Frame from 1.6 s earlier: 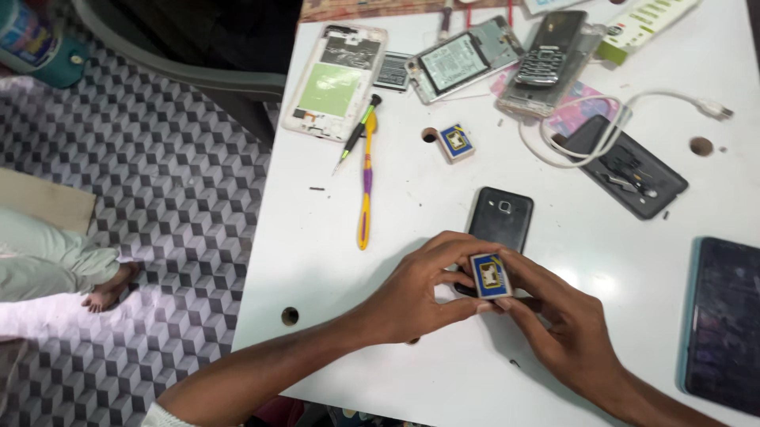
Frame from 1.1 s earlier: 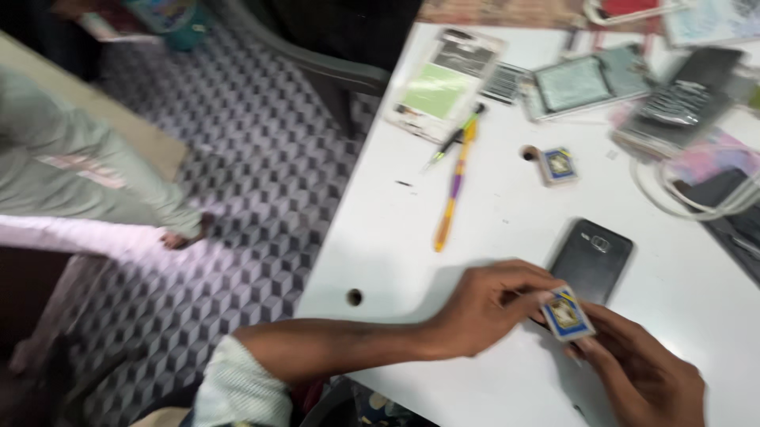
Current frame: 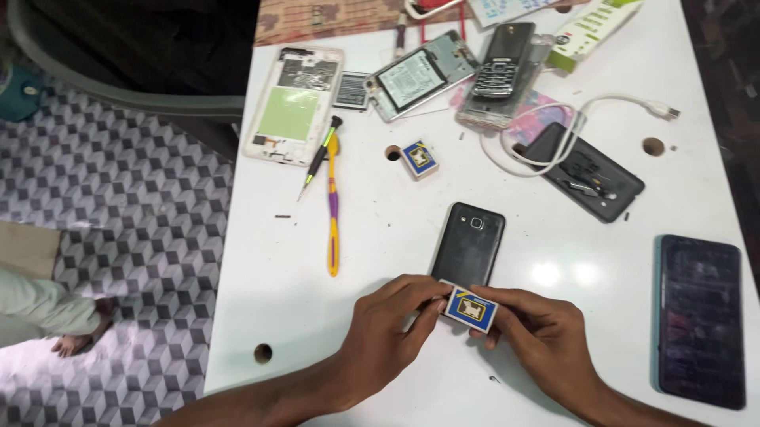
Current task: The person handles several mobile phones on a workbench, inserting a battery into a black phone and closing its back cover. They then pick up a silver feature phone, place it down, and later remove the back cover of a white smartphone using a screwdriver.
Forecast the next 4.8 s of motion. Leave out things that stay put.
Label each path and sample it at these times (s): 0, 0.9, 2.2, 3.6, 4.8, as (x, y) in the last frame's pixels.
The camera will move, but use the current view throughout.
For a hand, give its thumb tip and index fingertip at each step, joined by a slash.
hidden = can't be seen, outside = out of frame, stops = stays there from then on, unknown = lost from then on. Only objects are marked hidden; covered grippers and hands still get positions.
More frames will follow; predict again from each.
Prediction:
blue matchbox: (470, 310) (471, 308) (477, 316) (463, 320) (425, 94)
white Samsung smartphone: (467, 253) (467, 253) (467, 253) (467, 253) (476, 271)
black phone back cover: (468, 251) (468, 251) (468, 251) (468, 251) (476, 271)
left hand: (439, 306)/(445, 289) (436, 307)/(440, 293) (435, 310)/(441, 298) (459, 355)/(459, 290) (370, 195)/(358, 173)
right hand: (493, 309)/(475, 291) (494, 311)/(475, 292) (486, 334)/(462, 286) (476, 354)/(467, 282) (462, 363)/(461, 302)

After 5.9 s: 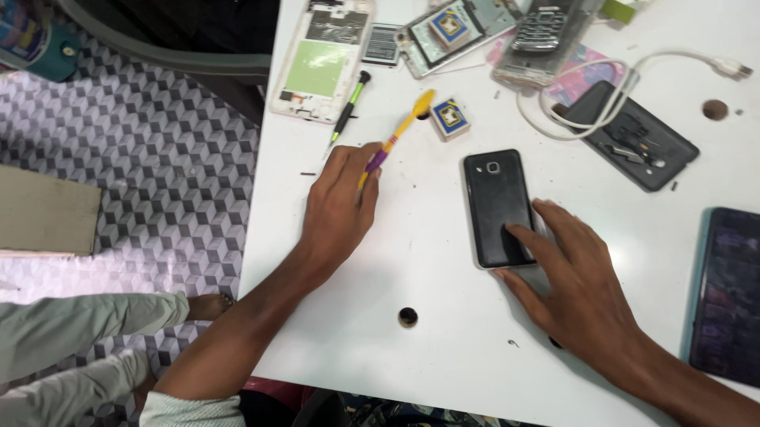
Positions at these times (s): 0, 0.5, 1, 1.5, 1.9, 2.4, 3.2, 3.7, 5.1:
white Samsung smartphone: (500, 209) (501, 199) (506, 219) (490, 228) (495, 224) (498, 222) (558, 250) (532, 258) (519, 271)
black phone back cover: (500, 209) (501, 199) (507, 218) (493, 227) (507, 219) (504, 222) hidden hidden hidden
left hand: (377, 176)/(381, 146) (376, 185)/(387, 150) (398, 195)/(402, 159) (463, 247)/(449, 180) (456, 246)/(460, 179) (454, 251)/(465, 189) (442, 243)/(438, 200) (478, 275)/(473, 209) (464, 242)/(480, 213)
right hand: (505, 280)/(512, 227) (503, 285)/(526, 227) (505, 289)/(536, 226) (492, 301)/(524, 232) (519, 279)/(534, 217) (489, 302)/(532, 201) (575, 327)/(518, 219) (541, 288)/(516, 260) (583, 285)/(537, 284)

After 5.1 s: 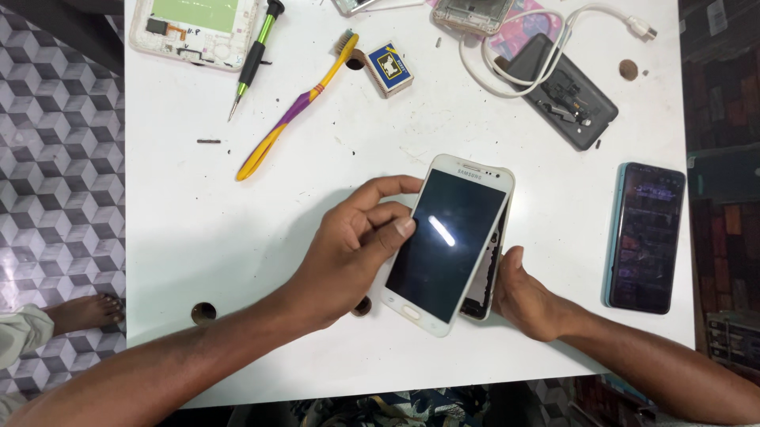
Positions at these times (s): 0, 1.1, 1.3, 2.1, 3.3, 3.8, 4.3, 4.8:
white Samsung smartphone: (454, 243) (456, 239) (451, 233) (449, 227) (456, 248) (455, 248) (460, 238) (439, 207)
left hand: (411, 227)/(423, 190) (436, 258)/(421, 191) (443, 266)/(428, 193) (426, 246)/(443, 192) (435, 263)/(436, 224) (429, 255)/(433, 223) (434, 275)/(435, 240) (421, 252)/(422, 228)
right hand: (514, 252)/(461, 248) (497, 253)/(449, 240) (495, 245)/(448, 240) (457, 264)/(434, 227) (476, 231)/(466, 222) (479, 230)/(464, 222) (493, 216)/(474, 221) (457, 250)/(446, 218)

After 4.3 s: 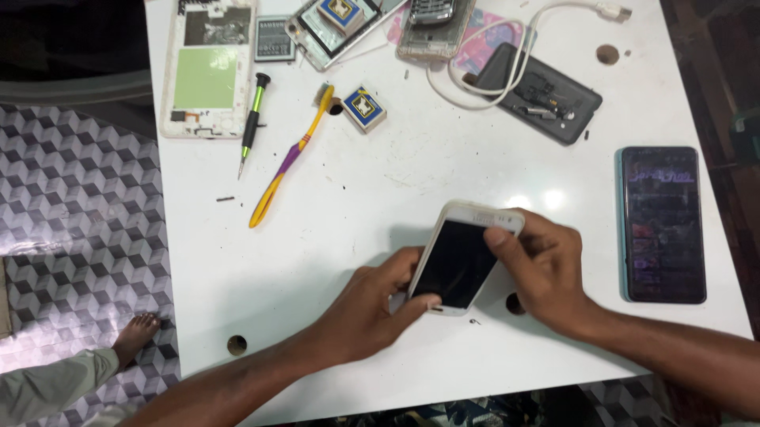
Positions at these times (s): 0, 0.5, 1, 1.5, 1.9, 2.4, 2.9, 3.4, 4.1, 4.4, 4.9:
white Samsung smartphone: (462, 260) (437, 232) (445, 224) (438, 215) (443, 217) (448, 211) (481, 242) (489, 236) (499, 251) (506, 249) (509, 241)
black phone back cover: hidden hidden hidden hidden hidden hidden (481, 242) (489, 236) (497, 251) (504, 249) (506, 242)
left hand: (438, 300)/(439, 264) (421, 279)/(424, 254) (416, 288)/(425, 242) (413, 284)/(421, 245) (414, 282)/(418, 251) (415, 284)/(416, 232) (471, 326)/(462, 281) (455, 322)/(458, 282) (462, 317)/(460, 254) (472, 309)/(473, 227) (461, 306)/(475, 226)
right hand: (491, 235)/(478, 240) (461, 273)/(448, 241) (465, 268)/(455, 239) (448, 300)/(442, 238) (446, 290)/(446, 241) (450, 300)/(453, 217) (545, 231)/(475, 176) (545, 205)/(449, 202) (581, 268)/(482, 192) (582, 261)/(468, 201) (552, 275)/(473, 204)

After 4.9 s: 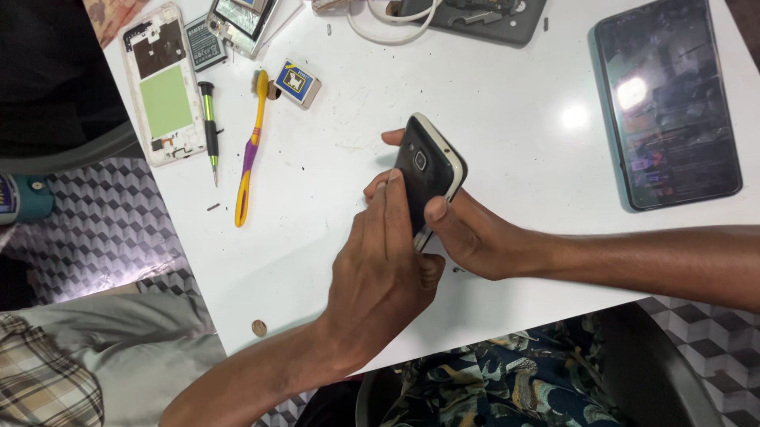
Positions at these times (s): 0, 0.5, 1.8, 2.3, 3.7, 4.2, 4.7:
white Samsung smartphone: (427, 178) (433, 176) (422, 203) (435, 183) (422, 200) (420, 219) (419, 217)
black phone back cover: (424, 180) (426, 176) (404, 208) (419, 185) (397, 200) (396, 207) (398, 209)
left hand: (410, 255)/(385, 173) (419, 256)/(397, 198) (426, 256)/(387, 174) (426, 246)/(393, 163) (404, 256)/(398, 151) (418, 227)/(399, 204) (408, 237)/(385, 194)
right hand: (441, 210)/(389, 148) (461, 152)/(393, 132) (461, 221)/(405, 164) (445, 231)/(412, 197) (423, 216)/(420, 225) (434, 224)/(421, 237) (422, 271)/(412, 251)

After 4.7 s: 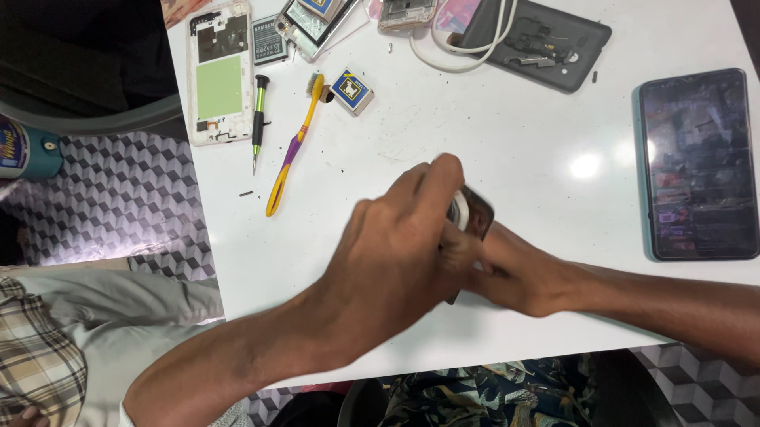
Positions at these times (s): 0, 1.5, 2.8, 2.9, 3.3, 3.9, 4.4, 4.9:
yellow and purple toothbrush: (292, 149) (292, 149) (275, 154) (267, 153) (194, 148) (278, 125) (295, 118) (295, 118)
green and black screwdriver: (258, 125) (258, 125) (258, 125) (258, 125) (258, 125) (258, 125) (254, 109) (247, 101)
white Samsung smartphone: (463, 228) (464, 206) (448, 207) (450, 200) (441, 197) (435, 203) (442, 204) (447, 201)
black phone back cover: (452, 213) (225, 226) (201, 251) stops
left hand: (459, 240)/(448, 195) (221, 177)/(208, 168) (262, 185)/(259, 167) (259, 188)/(252, 164) (203, 172)/(187, 143) (296, 172)/(276, 139) (257, 130)/(243, 129) (248, 122)/(235, 125)
right hand: (452, 284)/(443, 263) (464, 201)/(448, 180) (476, 168)/(453, 147) (472, 167)/(455, 139) (456, 168)/(451, 120) (452, 178)/(444, 124) (459, 178)/(457, 131) (452, 169)/(449, 122)

